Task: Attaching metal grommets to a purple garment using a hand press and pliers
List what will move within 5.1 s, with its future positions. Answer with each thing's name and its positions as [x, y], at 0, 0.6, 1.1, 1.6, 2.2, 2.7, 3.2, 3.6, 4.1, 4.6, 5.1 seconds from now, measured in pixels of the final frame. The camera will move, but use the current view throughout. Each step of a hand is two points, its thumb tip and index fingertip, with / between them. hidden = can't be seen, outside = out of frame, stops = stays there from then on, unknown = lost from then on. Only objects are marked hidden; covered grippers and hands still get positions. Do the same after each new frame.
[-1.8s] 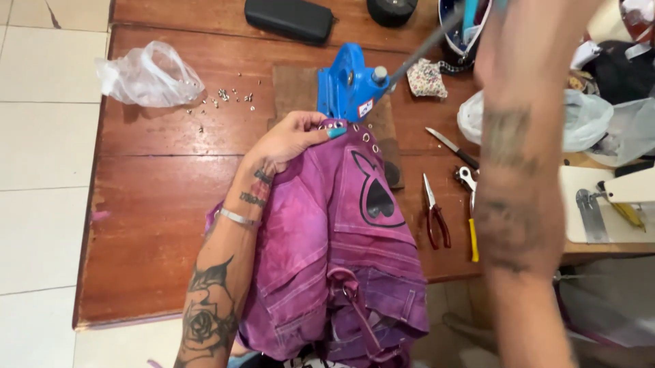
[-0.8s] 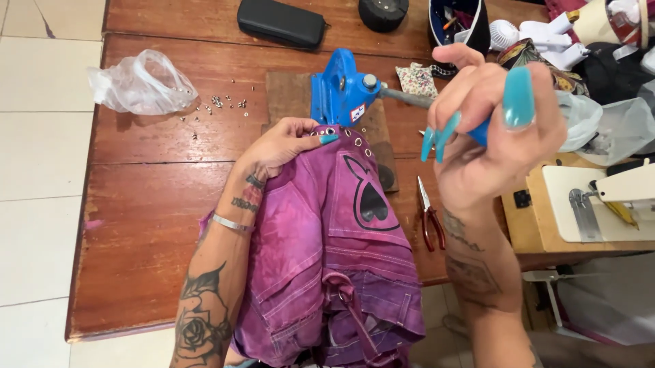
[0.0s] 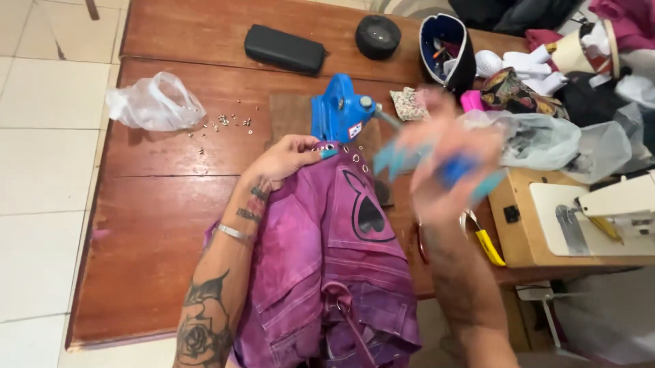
purple garment: [322, 261] [327, 254] [342, 337] [306, 340] [320, 322] stops
red-handled needle-nose pliers: [421, 240] [421, 240] [421, 240] [421, 240] [421, 240] [439, 222] [440, 227] [434, 227] [438, 224] [478, 234] [356, 263]
metal lever of blue hand press: [409, 135] [378, 70] stops
left hand: [328, 152]/[328, 150] [339, 157]/[341, 153] [353, 332]/[355, 334] [284, 329]/[286, 321] [276, 180]/[277, 180] [378, 101]/[379, 105] [371, 152]/[372, 158] [297, 169]/[295, 163] [253, 121]/[237, 136] [255, 197]/[261, 196] [280, 244]/[286, 233]
right hand: [471, 171]/[418, 168] [364, 156]/[361, 168] [388, 298]/[389, 290] [326, 288]/[325, 292] [436, 242]/[452, 242] [415, 237]/[442, 245] [414, 242]/[439, 248] [413, 242]/[437, 253] [425, 231]/[436, 245] [448, 249]/[449, 235] [375, 269]/[377, 269]

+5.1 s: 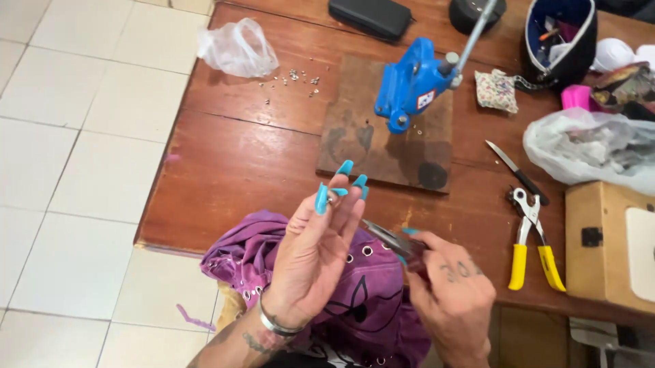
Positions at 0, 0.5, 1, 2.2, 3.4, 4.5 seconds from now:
purple garment: [343, 296] [343, 296] [343, 296] [310, 293] [307, 300] [366, 275]
red-handled needle-nose pliers: [397, 244] [401, 239] [407, 244] [338, 239] [364, 242] [470, 211]
small metal grommet: [331, 199] [361, 204] [368, 210] [310, 274] [338, 263] hidden
left hand: [325, 206]/[333, 196] [352, 209]/[361, 202] [362, 213]/[370, 203] [292, 292]/[279, 289] [302, 270]/[280, 289] [438, 241]/[429, 248]
right hand: [415, 258]/[418, 258] [414, 252]/[424, 258] [413, 254]/[432, 261] [345, 207]/[360, 212] [374, 246]/[380, 231] [443, 224]/[441, 228]

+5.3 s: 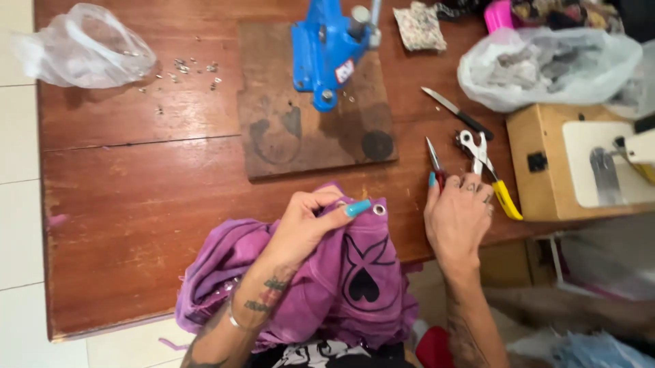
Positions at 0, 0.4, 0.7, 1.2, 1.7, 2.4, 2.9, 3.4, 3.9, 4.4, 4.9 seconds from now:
purple garment: [312, 281] [295, 288] [292, 285] [286, 289] [288, 297] [275, 300] [274, 302] [275, 302] [282, 301] [282, 299] [250, 281]
left hand: [360, 210]/[357, 219] [343, 218]/[339, 224] [341, 219]/[343, 219] [339, 222]/[340, 225] [339, 227]/[344, 228] [333, 231]/[335, 233] [333, 234]/[336, 235] [337, 237]/[340, 236] [339, 234]/[340, 234] [340, 235]/[344, 234] [363, 250]/[352, 262]
right hand: [434, 184]/[456, 189] [238, 110]/[234, 100] [160, 57]/[177, 56] [206, 25]/[205, 12] [165, 95]/[165, 87] [195, 121]/[205, 111] [179, 109]/[186, 97] [162, 121]/[171, 111] [163, 110]/[172, 97] [159, 121]/[168, 111] [376, 250]/[379, 236]

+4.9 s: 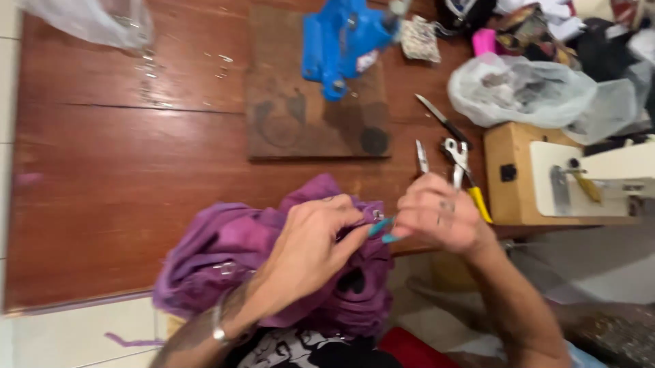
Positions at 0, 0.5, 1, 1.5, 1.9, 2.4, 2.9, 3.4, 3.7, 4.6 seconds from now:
purple garment: [261, 256] [266, 257] [269, 258] [270, 257] [271, 257] [270, 256] [307, 272] [344, 255] [326, 213] [328, 194]
left hand: [375, 229]/[362, 241] [380, 245]/[385, 253] [379, 246]/[385, 252] [379, 255]/[385, 259] [382, 259]/[385, 263] [378, 262]/[382, 269] [400, 261]/[386, 259] [338, 154]/[335, 167] [316, 96]/[311, 103] [339, 92]/[326, 87]
right hand: [387, 231]/[389, 217] [394, 254]/[401, 240] [399, 254]/[399, 238] [400, 254]/[400, 240] [398, 254]/[400, 239] [398, 256]/[395, 242] [421, 229]/[382, 218] [411, 138]/[405, 154] [368, 87]/[360, 96] [369, 75]/[365, 93]

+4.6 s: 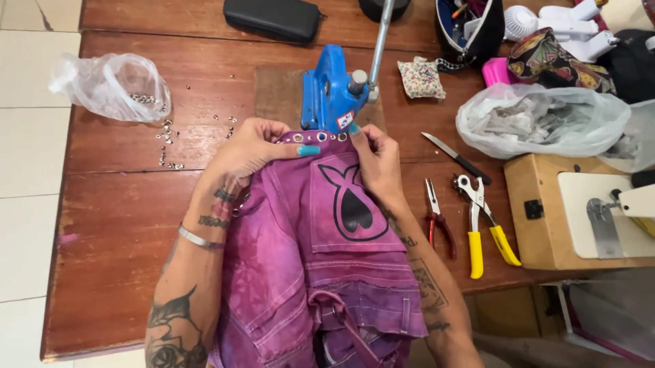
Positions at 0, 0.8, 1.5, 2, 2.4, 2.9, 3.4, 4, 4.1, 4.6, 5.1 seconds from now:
purple garment: [312, 250] [316, 249] [315, 251] [315, 253] [317, 251] [316, 257] [315, 253] [314, 278] [305, 303] [291, 336] [300, 337]
metal lever of blue hand press: [382, 39] [382, 39] [382, 39] [382, 39] [377, 83] [365, 184] [372, 107] [377, 54] stops
left hand: [315, 155]/[304, 150] [308, 142]/[306, 140] [309, 145]/[306, 142] [304, 142]/[303, 143] [301, 141]/[308, 139] [305, 149]/[313, 143] [310, 146]/[310, 146] [318, 221]/[316, 210] [314, 290]/[316, 259] outside [178, 267]/[172, 280]
right hand: [352, 132]/[350, 149] [353, 125]/[348, 142] [350, 131]/[346, 149] [356, 109]/[361, 102] unknown

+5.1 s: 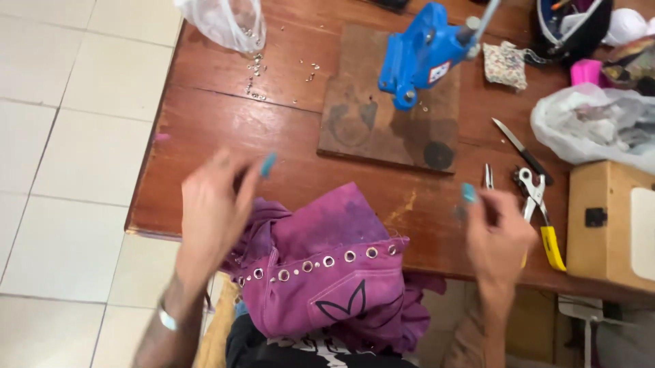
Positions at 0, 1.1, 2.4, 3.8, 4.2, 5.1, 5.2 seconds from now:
red-handled needle-nose pliers: [489, 182] [506, 202] [468, 205] [384, 226] [386, 228] [377, 216] [376, 218]
small metal grommet: hidden hidden [334, 184] [345, 186] [349, 186] [342, 245] [344, 248]
left hand: [271, 166]/[261, 178] [432, 108]/[426, 110] [334, 184]/[343, 196] [341, 182]/[355, 181] [344, 182]/[361, 181] [342, 290]/[316, 247] [341, 284]/[315, 248]
right hand: [469, 198]/[474, 197] [483, 214]/[508, 230] [468, 224]/[470, 217] [386, 258]/[397, 242] [390, 256]/[398, 245] [378, 222]/[389, 200] [378, 226]/[390, 205]

